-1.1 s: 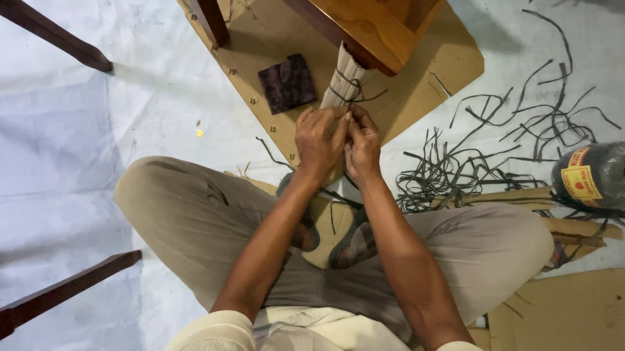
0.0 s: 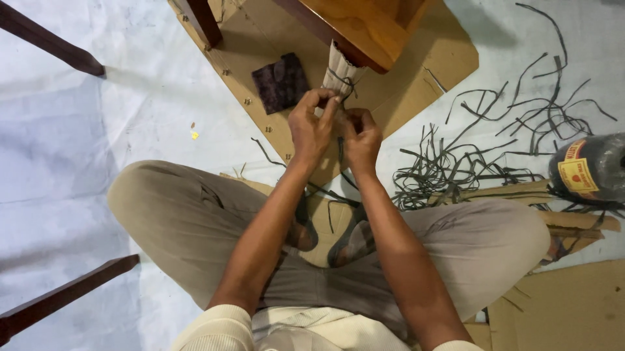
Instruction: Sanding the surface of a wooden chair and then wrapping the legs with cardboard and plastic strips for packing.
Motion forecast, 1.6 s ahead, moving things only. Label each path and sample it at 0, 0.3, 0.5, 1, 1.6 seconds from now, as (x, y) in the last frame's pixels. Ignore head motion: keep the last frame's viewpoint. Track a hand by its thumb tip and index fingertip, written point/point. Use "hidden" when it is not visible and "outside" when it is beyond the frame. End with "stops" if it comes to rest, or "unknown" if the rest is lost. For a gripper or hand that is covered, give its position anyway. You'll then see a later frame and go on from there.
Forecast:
black plastic tying strip: (342, 107) (339, 107) (338, 109) (339, 108) (324, 95)
left hand: (335, 97)/(332, 94) (334, 94)/(333, 92) (334, 96)/(333, 94) (333, 105)/(328, 95) (341, 158)/(337, 158)
right hand: (343, 117)/(344, 113) (341, 121)/(342, 116) (339, 124)/(340, 117) (339, 127)/(341, 123) (358, 147)/(359, 143)

